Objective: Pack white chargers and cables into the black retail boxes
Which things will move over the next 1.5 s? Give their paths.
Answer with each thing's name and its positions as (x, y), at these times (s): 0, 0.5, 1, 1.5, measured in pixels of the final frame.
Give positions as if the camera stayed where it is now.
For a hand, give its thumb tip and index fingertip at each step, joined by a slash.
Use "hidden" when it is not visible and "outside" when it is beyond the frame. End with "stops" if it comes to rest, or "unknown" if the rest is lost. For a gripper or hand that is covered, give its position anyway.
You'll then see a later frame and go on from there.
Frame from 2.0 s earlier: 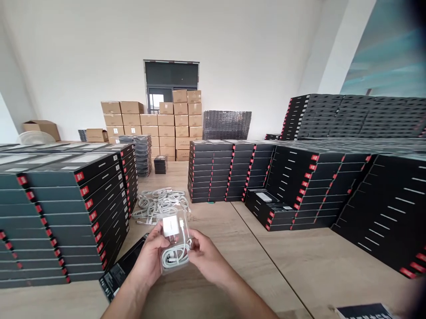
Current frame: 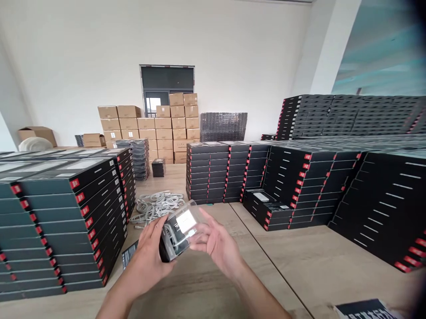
clear tray with white charger and cable: (180, 229) (195, 228) (183, 232) (188, 249)
black retail box with window: (150, 250) (193, 259) (188, 256) (186, 248)
left hand: (172, 256)/(169, 215) (206, 272)/(172, 215) (182, 238)/(167, 203) (178, 237)/(174, 225)
right hand: (209, 219)/(201, 208) (211, 220)/(203, 223) (208, 224)/(197, 227) (201, 229)/(202, 225)

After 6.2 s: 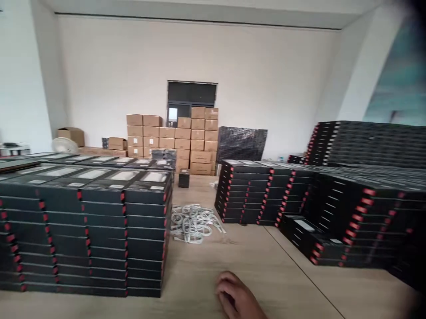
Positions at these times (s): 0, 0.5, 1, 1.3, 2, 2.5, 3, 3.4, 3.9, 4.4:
black retail box with window: (310, 230) (310, 230) (301, 248) (223, 269) (222, 283) (223, 285) (214, 284) (189, 290) stops
clear tray with white charger: hidden hidden hidden (223, 264) hidden hidden (244, 262) (252, 292) (249, 297) (255, 310)
coiled white cable: hidden hidden hidden hidden hidden hidden hidden hidden (216, 227) (233, 269)
right hand: (219, 290)/(218, 301) (259, 280)/(251, 262) (297, 268)/(283, 249) (237, 287)/(228, 258) (247, 284)/(233, 257) (252, 276)/(243, 260) (263, 255)/(265, 259) (250, 262)/(252, 272) (217, 229)/(219, 232) (250, 261)/(244, 260)

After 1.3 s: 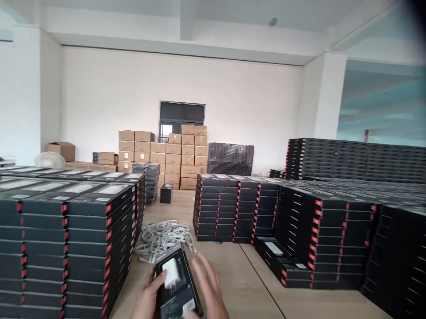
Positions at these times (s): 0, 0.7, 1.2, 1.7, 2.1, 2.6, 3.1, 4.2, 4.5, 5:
black retail box with window: (176, 285) (167, 300) (169, 303) (161, 303) (133, 312) stops
clear tray with white charger: (174, 279) hidden hidden (197, 276) (205, 313) (197, 316) outside stops
coiled white cable: hidden hidden hidden hidden hidden (186, 241) (185, 284) (192, 292) (191, 290) (190, 287)
left hand: (168, 265)/(167, 255) (181, 309)/(187, 266) outside/(189, 267) (171, 315)/(177, 266) (182, 315)/(186, 279) outside/(210, 315) (178, 267)/(180, 274) (187, 284)/(196, 289) (188, 284)/(192, 296) (188, 283)/(186, 309)
right hand: (183, 305)/(182, 272) (194, 300)/(188, 271) (206, 293)/(200, 275) (218, 267)/(222, 273) (209, 277)/(211, 290) (187, 243)/(190, 246) (201, 274)/(199, 274) (206, 270)/(204, 275) (209, 272)/(213, 249) (200, 281)/(200, 291)

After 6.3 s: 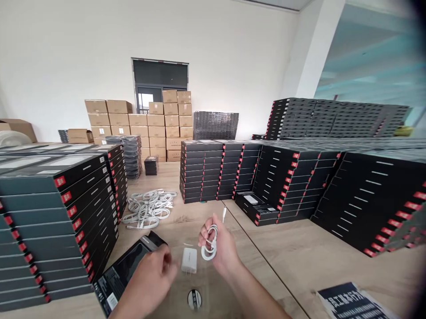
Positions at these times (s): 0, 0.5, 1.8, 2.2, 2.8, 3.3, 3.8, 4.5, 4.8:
clear tray with white charger: (191, 273) (188, 247) (173, 233) (173, 234) (170, 241) (162, 239) (173, 245) (173, 250) (169, 250)
coiled white cable: (210, 242) (210, 236) (182, 248) (180, 250) (175, 254) (168, 251) (178, 257) (177, 267) (174, 266)
left hand: (176, 260)/(174, 266) (180, 257)/(181, 255) (176, 238)/(168, 237) (174, 239)/(167, 238) (173, 241)/(172, 230) (161, 234)/(150, 213) (175, 240)/(165, 217) (174, 250)/(169, 224) (169, 248)/(165, 223)
right hand: (210, 212)/(206, 228) (210, 214)/(204, 212) (188, 237)/(186, 223) (181, 240)/(179, 227) (179, 249)/(177, 242) (186, 230)/(185, 225) (184, 230)/(184, 227) (183, 235)/(176, 229) (182, 237)/(173, 226)

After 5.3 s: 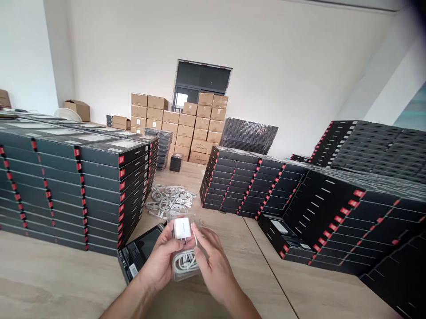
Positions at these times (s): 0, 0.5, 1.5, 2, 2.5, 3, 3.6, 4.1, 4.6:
black retail box with window: (142, 253) (142, 253) (142, 253) (151, 255) (162, 243) (193, 249) (200, 255) (200, 255) (201, 261)
clear tray with white charger: (184, 245) (183, 247) (189, 264) (202, 222) (193, 233) (216, 239) (198, 258) (199, 257) (200, 263)
coiled white cable: (186, 261) (185, 263) (185, 283) (191, 223) (184, 240) (211, 255) (206, 263) (209, 258) (211, 264)
left hand: (186, 243)/(183, 218) (184, 247)/(184, 220) (181, 239)/(183, 221) (171, 255)/(174, 226) (177, 252)/(186, 215) (200, 273)/(194, 217) (192, 237)/(184, 215) (190, 239)/(194, 231) (190, 239)/(195, 235)
right hand: (198, 248)/(192, 224) (201, 246)/(191, 226) (213, 235)/(207, 226) (224, 230)/(226, 219) (223, 229)/(216, 217) (221, 238)/(214, 223) (224, 234)/(222, 224) (222, 240)/(219, 243) (217, 243)/(212, 240)

